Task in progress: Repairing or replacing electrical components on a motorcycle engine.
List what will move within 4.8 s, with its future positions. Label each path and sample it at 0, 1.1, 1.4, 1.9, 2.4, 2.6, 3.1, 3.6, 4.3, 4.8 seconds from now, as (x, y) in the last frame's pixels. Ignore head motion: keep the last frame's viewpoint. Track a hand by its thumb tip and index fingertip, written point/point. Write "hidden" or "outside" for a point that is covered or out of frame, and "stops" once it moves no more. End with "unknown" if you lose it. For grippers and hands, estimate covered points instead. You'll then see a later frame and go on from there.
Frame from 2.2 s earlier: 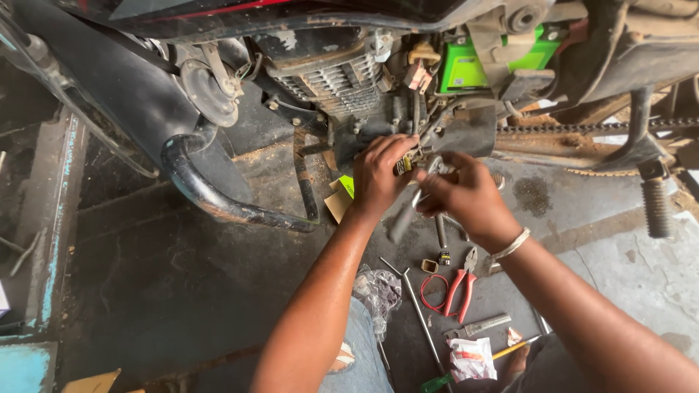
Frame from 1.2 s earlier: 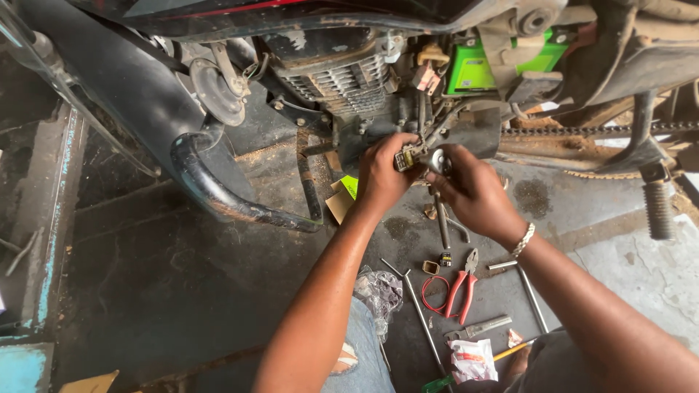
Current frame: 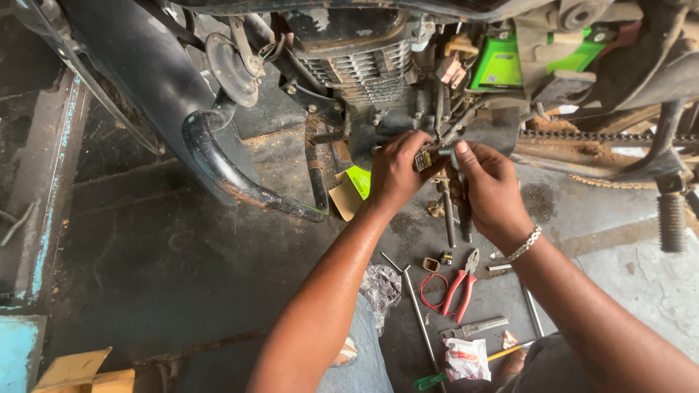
ratchet wrench with black grip: (462, 191) (450, 157) (445, 148) (440, 139) (437, 138) (434, 137) (445, 155) (437, 184) (444, 195) (480, 157)
old dusty starter relay: (424, 159) (422, 161) (423, 158) (421, 155) (421, 156) (419, 154) (410, 167) (422, 169) stops
left hand: (445, 157)/(430, 144) (449, 156)/(430, 147) (443, 149)/(426, 149) (439, 147)/(425, 149) (441, 156)/(429, 152) (438, 158)/(431, 149) (437, 173)/(425, 159) (435, 166)/(426, 153) (441, 166)/(430, 155) (444, 168)/(435, 157)
right hand: (459, 146)/(447, 156) (437, 159)/(444, 148) (441, 149)/(452, 148) (432, 143)/(448, 137) (425, 141)/(450, 138) (424, 137)/(447, 136) (436, 176)/(440, 143) (414, 210)/(440, 185) (432, 217)/(449, 208) (484, 147)/(491, 150)

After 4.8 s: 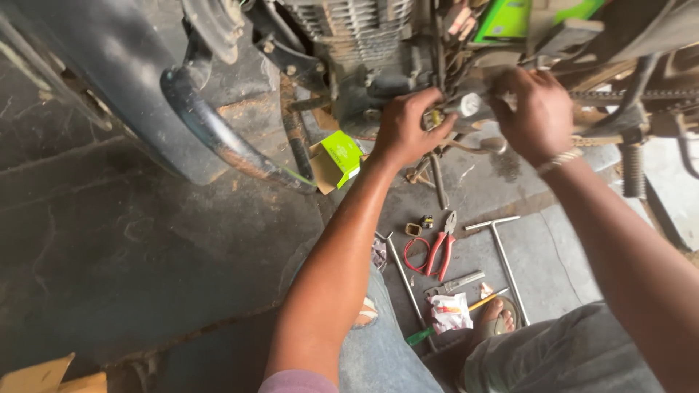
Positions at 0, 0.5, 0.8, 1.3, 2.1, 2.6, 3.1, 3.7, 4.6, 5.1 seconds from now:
ratchet wrench with black grip: (488, 103) (450, 137) (484, 120) (479, 135) (477, 116) (473, 122) (473, 128) (473, 118) (491, 89) (459, 121)
left hand: (455, 114)/(445, 102) (452, 111)/(444, 95) (458, 116)/(446, 100) (462, 128)/(448, 99) (462, 126)/(451, 102) (450, 128)/(448, 105) (448, 122)/(452, 101) (442, 120)/(448, 102) (436, 122)/(443, 103) (433, 115)/(442, 100)
right hand: (493, 92)/(500, 94) (430, 168)/(461, 142) (485, 126)/(494, 119) (474, 148)/(481, 128) (479, 121)/(484, 116) (477, 131)/(481, 122) (460, 147)/(470, 131) (478, 130)/(479, 114) (449, 141)/(455, 127) (455, 141)/(460, 111)

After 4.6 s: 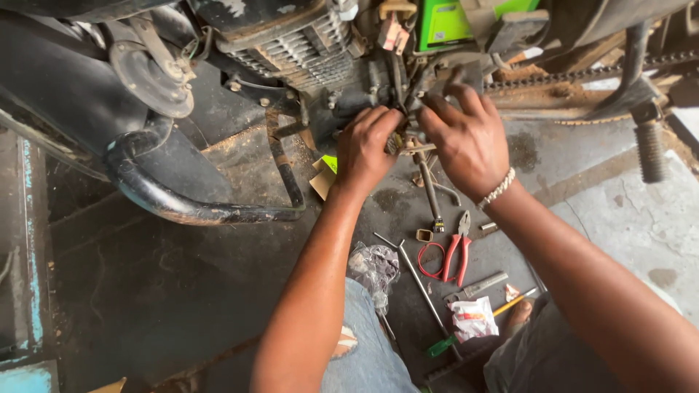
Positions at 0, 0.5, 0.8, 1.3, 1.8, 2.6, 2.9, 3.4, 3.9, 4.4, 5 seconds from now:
ratchet wrench with black grip: (442, 98) (417, 136) (416, 166) (439, 106) (437, 97) (429, 132) (425, 166) (418, 136) (419, 166) (426, 160) (420, 150)
old dusty starter relay: (394, 143) (388, 143) (392, 144) (390, 144) (389, 142) (395, 138) (392, 134) (391, 132) (392, 134) (389, 133) (383, 127)
left hand: (396, 140)/(396, 122) (393, 134)/(395, 119) (391, 138)/(392, 123) (393, 133)/(394, 116) (395, 132)/(393, 115) (414, 148)/(394, 120) (401, 135)/(396, 123) (400, 145)/(395, 116) (399, 139)/(394, 113) (407, 136)/(391, 117) (378, 115)/(374, 102)
right hand: (412, 157)/(417, 140) (417, 156)/(416, 126) (419, 155)/(420, 129) (422, 135)/(418, 115) (417, 143)/(411, 115) (424, 146)/(428, 118) (416, 146)/(417, 145) (408, 151)/(415, 130) (414, 146)/(413, 134) (416, 145)/(418, 113) (410, 138)/(417, 100)

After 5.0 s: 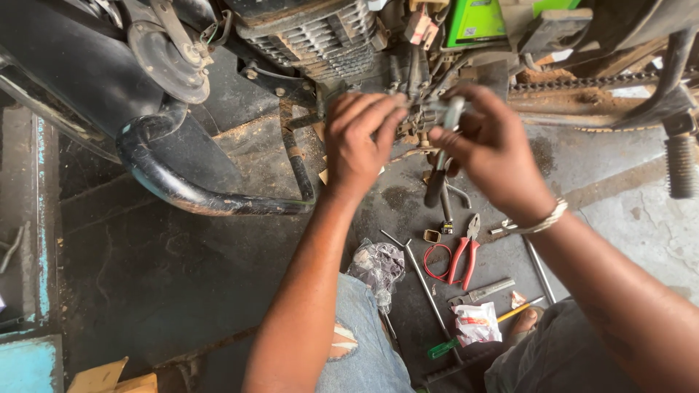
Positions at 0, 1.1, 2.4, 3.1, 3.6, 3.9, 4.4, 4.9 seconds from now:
ratchet wrench with black grip: (443, 151) (472, 170) (497, 166) (481, 178) (463, 183) (459, 186) (453, 158) (458, 163)
old dusty starter relay: (406, 123) (381, 128) (398, 145) (424, 153) (421, 154) stops
gray sleeved electrical cable: (448, 74) (448, 74) (437, 85) (443, 82) (441, 82) (439, 85) (438, 83) (445, 85)
left hand: (403, 111)/(400, 97) (406, 147)/(372, 94) (427, 149)/(409, 134) (439, 155)/(425, 137) (434, 156)/(422, 136) stops
right hand: (434, 137)/(444, 98) (458, 158)/(462, 120) (485, 137)/(482, 127) (483, 141)/(464, 141) (476, 144)/(458, 146) (467, 149)/(447, 143) (443, 168)/(458, 126) (455, 172)/(448, 139)

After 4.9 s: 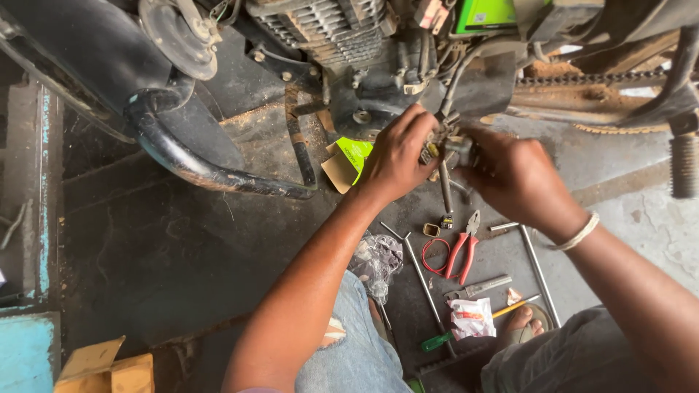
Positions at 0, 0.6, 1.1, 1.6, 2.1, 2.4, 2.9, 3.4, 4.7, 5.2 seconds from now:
ratchet wrench with black grip: (469, 155) (460, 181) (451, 184) (447, 182) (463, 153) (470, 145) (468, 143) (471, 144) (452, 145) (463, 147)
old dusty starter relay: (430, 151) (426, 147) (422, 146) (421, 146) (423, 145) (415, 143) (405, 143) (408, 219) hidden hidden
left hand: (442, 152)/(431, 131) (439, 149)/(430, 127) (441, 149)/(428, 128) (437, 148)/(426, 128) (434, 146)/(427, 124) (435, 146)/(428, 128) (429, 143)/(419, 131) (417, 238)/(409, 210) (400, 224)/(403, 211) (441, 287)/(440, 269)
right hand: (465, 164)/(459, 130) (453, 163)/(455, 154) (453, 166)/(458, 132) (452, 162)/(450, 153) (452, 162)/(454, 136) (461, 157)/(462, 117) (458, 161)/(462, 111) (460, 161)/(465, 115) (442, 153)/(431, 123) (452, 152)/(438, 123)

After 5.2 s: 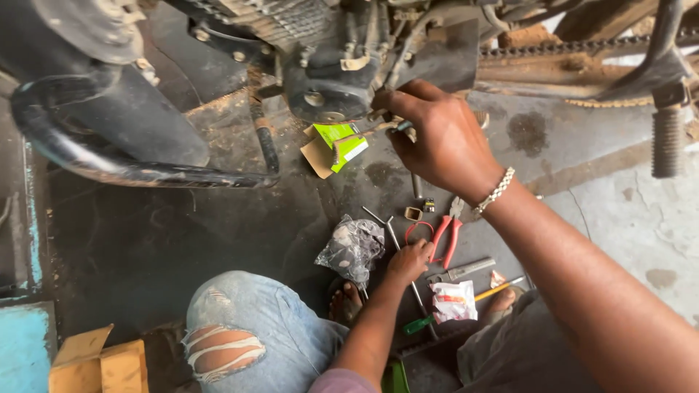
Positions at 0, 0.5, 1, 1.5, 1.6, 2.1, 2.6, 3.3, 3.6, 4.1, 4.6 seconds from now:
ratchet wrench with black grip: (405, 127) (401, 129) (396, 123) (403, 121) (402, 126) (392, 118) (386, 117) hidden hidden hidden hidden
new black starter relay with yellow fuse: (429, 205) (428, 207) (427, 209) (397, 200) (377, 182) (336, 117) (331, 117) (332, 117) (331, 115) (325, 113) (332, 110)
small amber plastic relay cover: (413, 214) (424, 217) (432, 219) (421, 201) stops
gray sleeved electrical cable: (404, 52) (397, 47) (398, 43) (401, 40) (401, 44) (393, 38) (387, 48) (373, 54) (371, 54) (368, 59) (361, 64)
left hand: (429, 269)/(427, 252) (430, 202)/(440, 187) (423, 214)/(426, 199) (400, 216)/(390, 188) (388, 198)/(373, 168) (356, 126)/(341, 85) (356, 125)/(338, 84) (358, 126)/(336, 86) (357, 124)/(335, 86) (351, 121)/(328, 84) (354, 121)/(328, 80)
right hand: (396, 132)/(377, 102) (399, 135)/(370, 100) (394, 129)/(368, 97) (402, 129)/(373, 99) (404, 130)/(373, 97) (386, 125)/(362, 99) (373, 120)/(362, 107) (363, 114)/(351, 107) (368, 108)/(350, 105) (360, 104)/(348, 108) (345, 108)/(334, 113)

